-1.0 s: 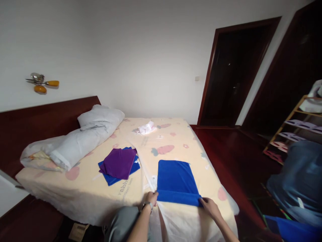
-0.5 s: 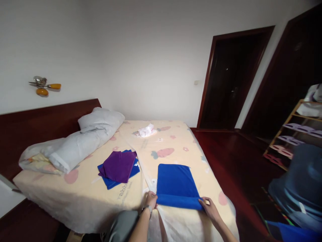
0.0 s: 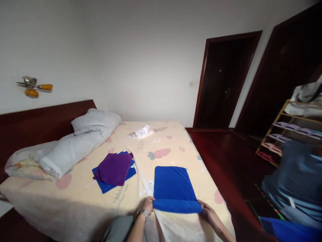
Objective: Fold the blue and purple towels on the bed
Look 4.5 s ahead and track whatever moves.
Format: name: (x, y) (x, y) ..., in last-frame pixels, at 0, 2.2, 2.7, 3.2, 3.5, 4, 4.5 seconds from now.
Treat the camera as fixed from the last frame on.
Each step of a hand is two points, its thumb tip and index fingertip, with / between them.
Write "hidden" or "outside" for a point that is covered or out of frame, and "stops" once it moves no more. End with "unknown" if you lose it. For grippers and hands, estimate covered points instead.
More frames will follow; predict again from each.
blue towel: (175, 190) (176, 191) (178, 198) (177, 196) (177, 193) (180, 207) (180, 209)
left hand: (155, 201)/(155, 200) (159, 198)/(157, 199) (156, 199)/(155, 201) (158, 205)/(157, 195) (160, 194)/(159, 195) (159, 195)/(158, 199) (158, 196)/(156, 197)
right hand: (201, 208)/(197, 201) (198, 202)/(199, 207) (200, 203)/(200, 201) (200, 207)/(196, 197) (197, 200)/(199, 203) (201, 207)/(208, 217) (201, 206)/(200, 204)

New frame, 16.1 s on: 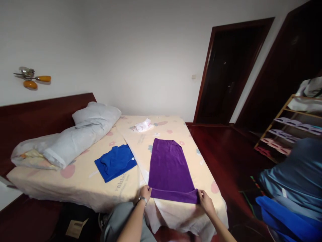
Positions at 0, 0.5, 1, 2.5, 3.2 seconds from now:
left hand: (150, 188)/(151, 191) (150, 187)/(147, 187) (149, 187)/(148, 190) (146, 194)/(151, 190) (149, 181)/(151, 182)

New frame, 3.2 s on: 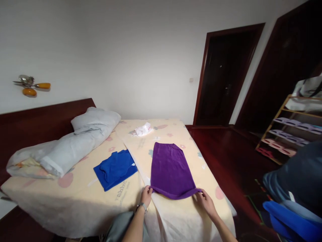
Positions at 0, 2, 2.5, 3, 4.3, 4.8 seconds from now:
purple towel: (171, 171) (175, 182) stops
left hand: (151, 188)/(153, 189) (154, 203)/(153, 205) (154, 201)/(154, 200) (153, 206)/(155, 200) (155, 195)/(154, 202) (154, 194)/(152, 198)
right hand: (198, 192)/(196, 190) (203, 203)/(206, 208) unknown

